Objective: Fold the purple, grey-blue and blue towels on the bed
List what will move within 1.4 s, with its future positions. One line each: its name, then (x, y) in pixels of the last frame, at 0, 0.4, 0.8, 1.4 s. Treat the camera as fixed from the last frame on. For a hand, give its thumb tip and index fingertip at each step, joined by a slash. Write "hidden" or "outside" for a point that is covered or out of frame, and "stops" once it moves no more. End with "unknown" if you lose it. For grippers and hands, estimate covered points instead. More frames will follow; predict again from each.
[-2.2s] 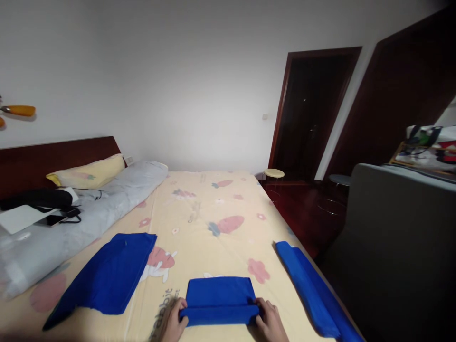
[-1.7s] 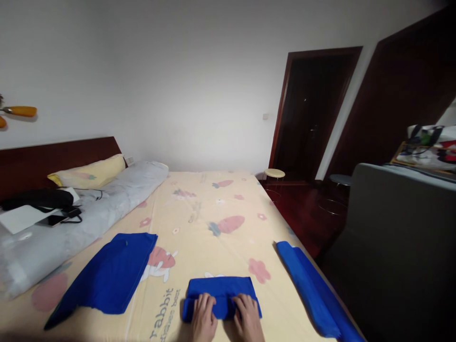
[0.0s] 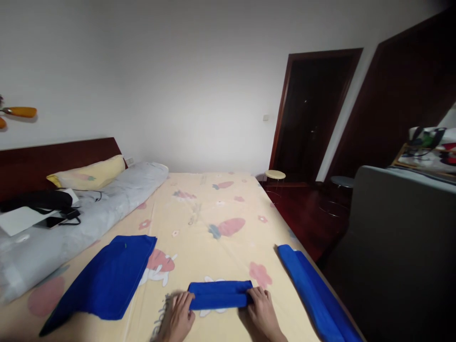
blue towel: (221, 294) (220, 286) stops
left hand: (187, 311)/(196, 296) (190, 286)/(194, 279) (203, 292)/(211, 276) (188, 298)/(194, 280)
right hand: (254, 306)/(245, 294) (252, 285)/(245, 276) (233, 297)/(227, 280) (252, 293)/(245, 280)

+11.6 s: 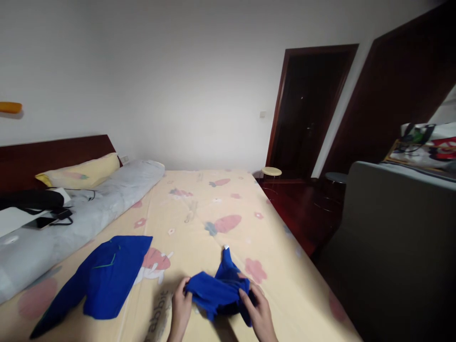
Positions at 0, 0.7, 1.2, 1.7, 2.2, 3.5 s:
blue towel: (220, 290) (215, 297) (228, 298) (237, 302) (239, 297) (229, 227)
left hand: (192, 290)/(193, 283) (185, 267)/(189, 266) (192, 271)/(194, 273) (186, 290)/(188, 287) (174, 268)/(173, 270) (159, 212)/(159, 211)
right hand: (240, 290)/(240, 292) (267, 287)/(262, 278) (274, 285)/(272, 280) (296, 284)/(290, 280) (308, 279)/(303, 276) (301, 216)/(301, 215)

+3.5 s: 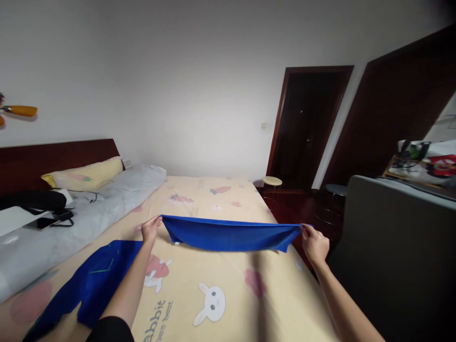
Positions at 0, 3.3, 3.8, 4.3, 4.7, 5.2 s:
blue towel: (230, 235) (234, 304) stops
left hand: (160, 217)/(160, 216) (154, 327)/(157, 319) (207, 328)/(211, 309) (166, 330)/(170, 310) (220, 323)/(224, 297) (153, 333)/(158, 311)

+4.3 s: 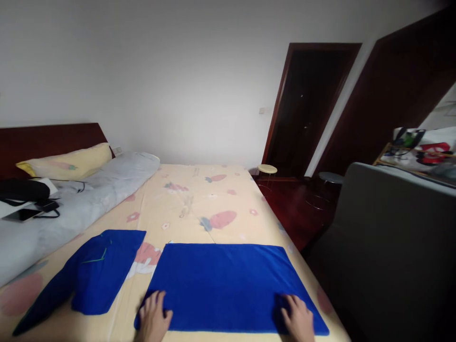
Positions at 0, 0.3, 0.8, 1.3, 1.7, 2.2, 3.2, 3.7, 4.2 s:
blue towel: (227, 285) (227, 283) (226, 282) (226, 283) (226, 282) (226, 277) (226, 274) stops
left hand: (163, 311)/(166, 293) (214, 303)/(219, 279) (151, 314)/(155, 294) (205, 290)/(209, 270) (153, 297)/(158, 280) (201, 273)/(204, 258) (195, 259)/(195, 249) (175, 253)/(172, 243) (212, 259)/(214, 246)
right hand: (282, 308)/(279, 297) (230, 298)/(224, 281) (292, 304)/(291, 294) (233, 289)/(229, 273) (285, 290)/(284, 279) (230, 274)/(227, 263) (243, 261)/(242, 252) (275, 256)/(277, 250) (230, 258)/(228, 248)

